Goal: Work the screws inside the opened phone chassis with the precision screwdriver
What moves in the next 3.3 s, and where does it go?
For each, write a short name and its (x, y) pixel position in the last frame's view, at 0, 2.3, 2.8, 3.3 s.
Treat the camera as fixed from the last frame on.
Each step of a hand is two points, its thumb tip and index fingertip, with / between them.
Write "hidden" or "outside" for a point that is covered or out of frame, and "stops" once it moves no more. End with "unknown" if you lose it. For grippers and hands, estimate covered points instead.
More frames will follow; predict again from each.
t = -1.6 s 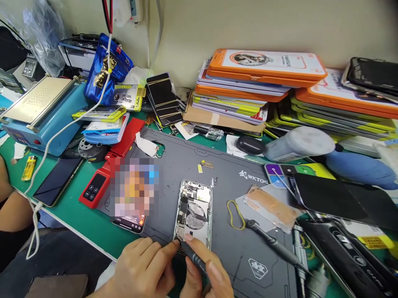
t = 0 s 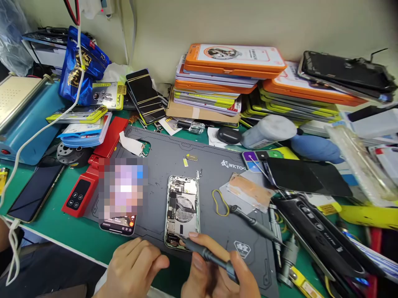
gray-blue precision screwdriver: (210, 257) (213, 252) (215, 247) (213, 245)
left hand: (163, 257)/(161, 262) (162, 246)/(168, 239) (163, 242)/(168, 235) (167, 239)/(171, 232)
right hand: (198, 250)/(235, 252) (196, 247)/(225, 235) (198, 244)/(225, 233) (203, 241)/(219, 231)

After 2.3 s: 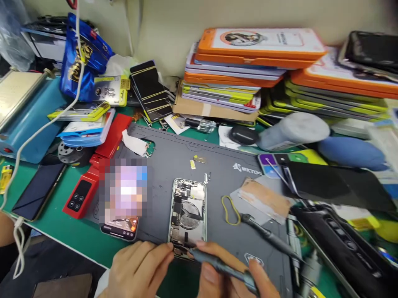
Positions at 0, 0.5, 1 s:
gray-blue precision screwdriver: (223, 267) (224, 261) (222, 258)
left hand: (166, 252)/(173, 246) (167, 248)/(173, 241) (172, 246)/(176, 239)
right hand: (203, 259)/(237, 251) (205, 254)/(237, 248) (211, 253)/(230, 244)

